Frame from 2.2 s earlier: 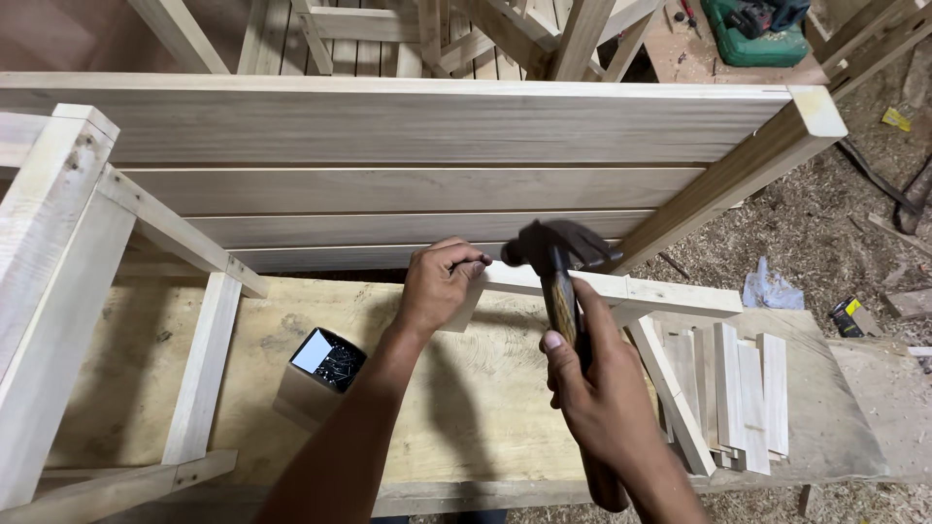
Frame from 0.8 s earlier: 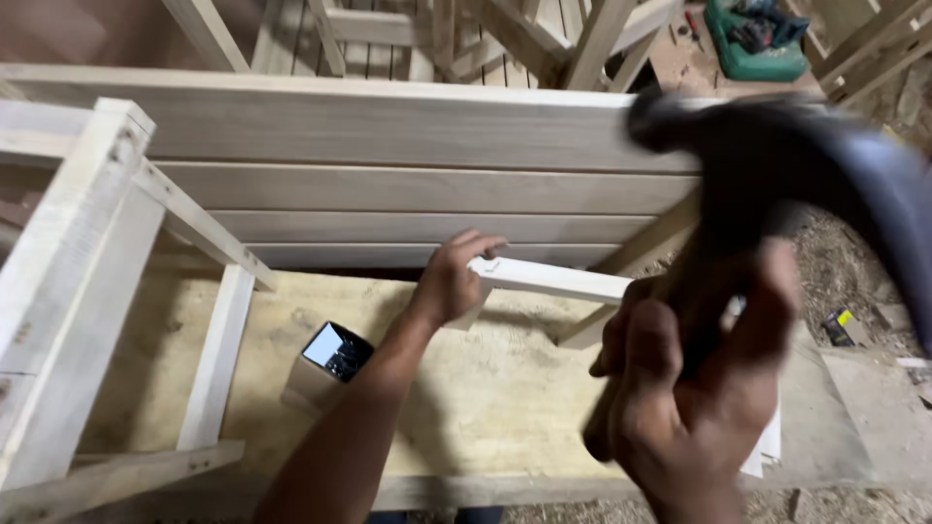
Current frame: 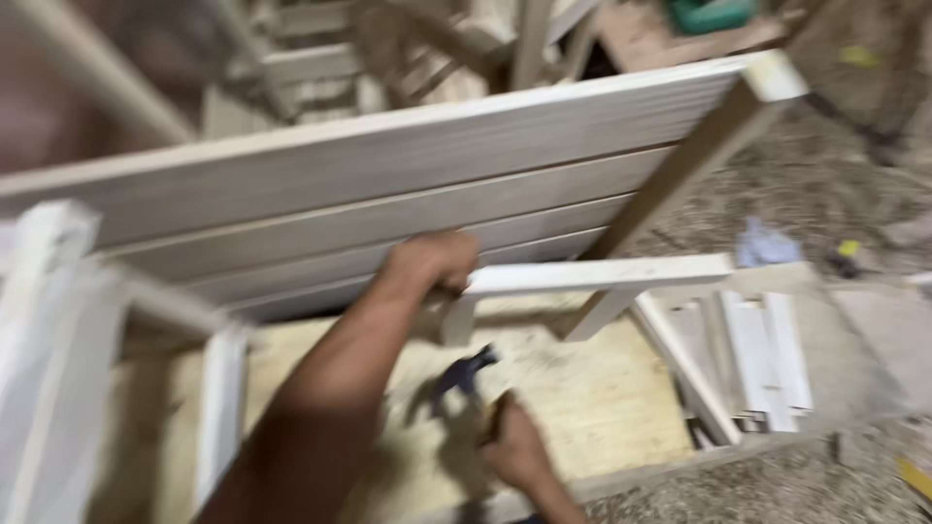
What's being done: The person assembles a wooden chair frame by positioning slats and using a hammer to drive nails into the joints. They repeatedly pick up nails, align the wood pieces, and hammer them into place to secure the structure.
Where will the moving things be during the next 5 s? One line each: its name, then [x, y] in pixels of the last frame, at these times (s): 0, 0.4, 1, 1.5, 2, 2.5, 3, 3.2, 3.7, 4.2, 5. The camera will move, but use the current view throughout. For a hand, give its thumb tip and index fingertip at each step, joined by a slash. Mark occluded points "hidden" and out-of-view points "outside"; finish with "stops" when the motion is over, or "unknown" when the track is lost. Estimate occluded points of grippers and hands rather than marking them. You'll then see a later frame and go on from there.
claw hammer with wooden handle: [478, 403] [391, 404] [398, 392] [403, 382] [426, 367] [456, 448] [530, 404] [566, 367] [558, 321] [702, 293] [540, 309]
left hand: [454, 292]/[466, 282] [450, 281]/[462, 281] [444, 280]/[456, 279] [463, 283]/[470, 275] [468, 291]/[472, 283] [465, 293]/[475, 278] [466, 303]/[476, 289] [474, 308]/[475, 292] [473, 305]/[480, 296] [471, 311]/[478, 305] [475, 306]/[479, 293]
right hand: [481, 440]/[492, 412] [376, 412]/[391, 402] [329, 394]/[350, 381] [395, 394]/[407, 385] [420, 384]/[431, 374] [451, 474]/[460, 459] [520, 423]/[521, 401] [549, 382]/[555, 355] [540, 337]/[549, 280] [580, 338]/[617, 275] [530, 338]/[543, 293]

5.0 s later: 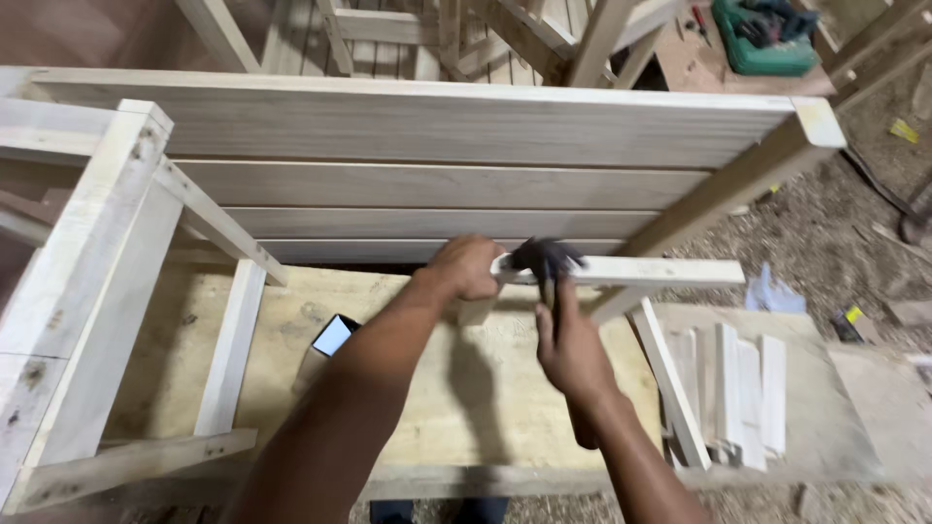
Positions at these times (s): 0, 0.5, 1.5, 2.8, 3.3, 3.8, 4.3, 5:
claw hammer with wooden handle: [553, 295] [565, 296] [808, 251] [567, 295] [578, 297] [546, 303] [539, 300] [563, 297]
wooden chair frame piece (leg with two rails): [619, 271] [609, 268] [615, 265] [641, 272] stops
left hand: [490, 283]/[495, 273] [448, 296]/[461, 248] [487, 281]/[497, 266] [501, 281]/[509, 265] [506, 297]/[507, 273] [497, 280]/[505, 263] [504, 289]/[505, 262] [500, 297]/[507, 267]
right hand: [539, 320]/[558, 283] [557, 311]/[579, 274] [694, 322]/[725, 278] [549, 306]/[567, 289] [560, 306]/[581, 297] [532, 310]/[549, 285] [539, 295]/[553, 259] [553, 312]/[574, 282]

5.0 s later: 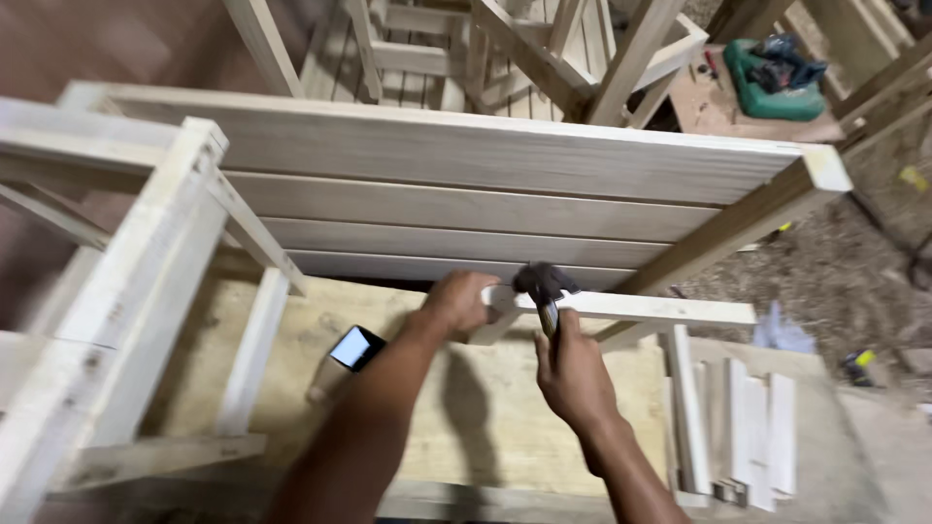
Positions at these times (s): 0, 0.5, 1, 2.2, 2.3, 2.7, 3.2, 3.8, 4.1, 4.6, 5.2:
claw hammer with wooden handle: [550, 320] [574, 357] [563, 406] [571, 424] stops
wooden chair frame piece (leg with two rails): [619, 306] [619, 302] [604, 293] [626, 289] [623, 283] [568, 247] [500, 289] [525, 311] [525, 320] stops
long square wooden bar: [690, 408] [690, 408] [690, 408] [690, 408] [690, 408] [690, 408] [690, 408] [690, 408] [690, 408] [690, 408] [689, 388]
left hand: [495, 317]/[502, 290] [495, 317]/[500, 292] [540, 310]/[560, 272] [582, 313]/[586, 282] [582, 307]/[582, 279] [556, 289]/[557, 261] [477, 268]/[400, 248] [472, 308]/[435, 296] [474, 317]/[435, 306] [481, 316]/[433, 306] [580, 386]/[559, 375]
right hand: [541, 333]/[562, 307] [556, 368]/[574, 352] [557, 415]/[570, 411] [557, 369]/[527, 380] [561, 356]/[524, 373] [582, 325]/[556, 329] [624, 295]/[651, 301] [592, 304]/[638, 300] [583, 315]/[620, 310] [591, 335]/[635, 330] [693, 418]/[719, 421]

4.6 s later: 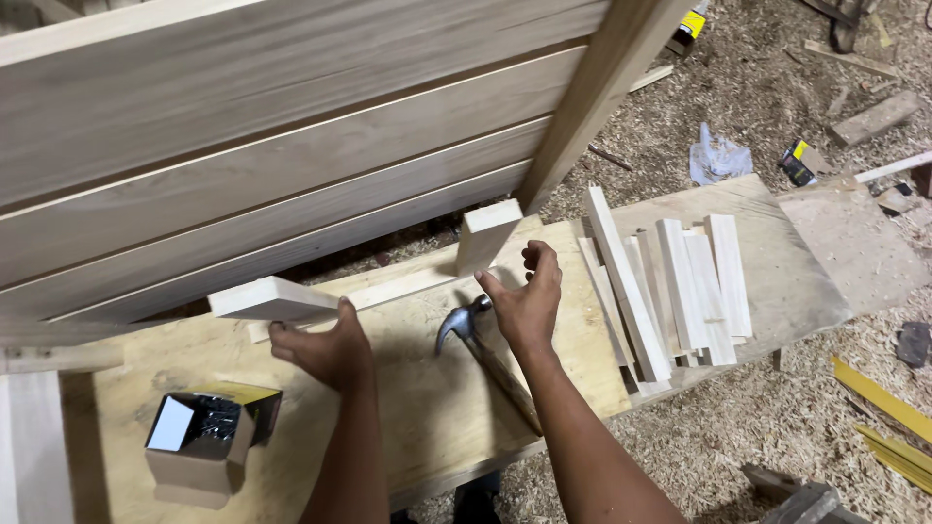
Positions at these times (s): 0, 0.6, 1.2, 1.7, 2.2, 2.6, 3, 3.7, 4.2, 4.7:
long square wooden bar: [629, 284] [625, 267] [622, 269] [644, 239] [640, 164] [419, 236] [341, 248] [318, 261] [298, 262] [256, 285]
left hand: [343, 301]/[273, 315] [495, 326]/[470, 323] [596, 320]/[586, 316] [630, 307]/[611, 294] [592, 266]/[568, 226] [379, 300]/[365, 232] [292, 297]/[291, 236] [241, 323]/[254, 242] [229, 314]/[241, 236] [87, 426]/[62, 380]
right hand: [479, 273]/[529, 245] [631, 304]/[658, 296] [631, 332]/[650, 322] [628, 341]/[632, 323] [551, 315]/[544, 295] [530, 226]/[533, 160] [408, 247]/[385, 202] [392, 263]/[370, 217] [329, 278]/[298, 216] [163, 417]/[129, 378]

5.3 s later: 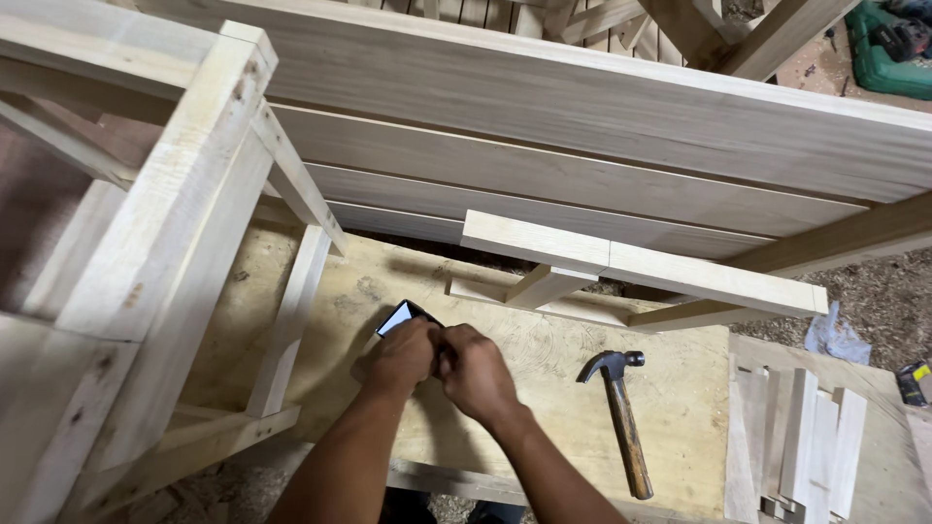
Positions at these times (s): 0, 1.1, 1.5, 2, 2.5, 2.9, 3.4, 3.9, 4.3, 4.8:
wooden chair frame piece (leg with two rails): [568, 309] [568, 309] [568, 309] [568, 309] [568, 309] [568, 309] [568, 309] [568, 309] [582, 308] [650, 333]
small bunch of nails: hidden hidden hidden [450, 318] [487, 315] [541, 339] [614, 334] [514, 329] hidden hidden
left hand: [423, 351]/[432, 350] [420, 350]/[427, 347] [433, 336]/[436, 344] [452, 318]/[452, 306] [492, 323]/[491, 301] [548, 338]/[546, 325] [624, 335]/[622, 322] [541, 325]/[521, 315] [556, 296]/[517, 284] [652, 303]/[616, 274]
right hand: [449, 357]/[436, 342] [468, 326]/[469, 315] [464, 336]/[464, 325] [462, 330]/[464, 328] [499, 333]/[497, 339] [550, 350]/[553, 354] [618, 351]/[620, 354] [672, 347]/[715, 344] [669, 310]/[718, 317] [765, 362]/[806, 386]

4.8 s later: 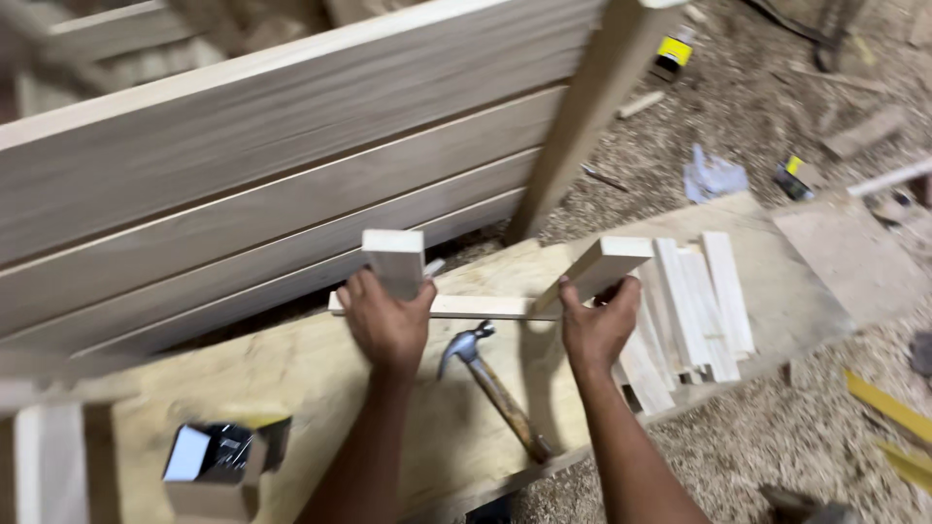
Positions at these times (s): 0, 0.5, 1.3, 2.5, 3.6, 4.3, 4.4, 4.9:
wooden chair frame piece (leg with two rails): [459, 307] [581, 325] [588, 332] [622, 344] stops
long square wooden bar: [434, 268] [434, 268] [434, 268] [434, 268] hidden [369, 319] [369, 319] hidden
left hand: [430, 285]/[378, 278] [618, 264]/[573, 239] [641, 263]/[612, 235] [383, 277]/[391, 272] [441, 291]/[438, 288] [432, 293]/[430, 289] [434, 294]/[432, 291] [428, 285]/[427, 282]
right hand: [563, 281]/[607, 283] [726, 312]/[764, 326] [704, 323]/[718, 340] [452, 270]/[466, 247] [418, 273]/[431, 259] [419, 267]/[426, 257] [420, 266]/[428, 258] [432, 260]/[438, 255]

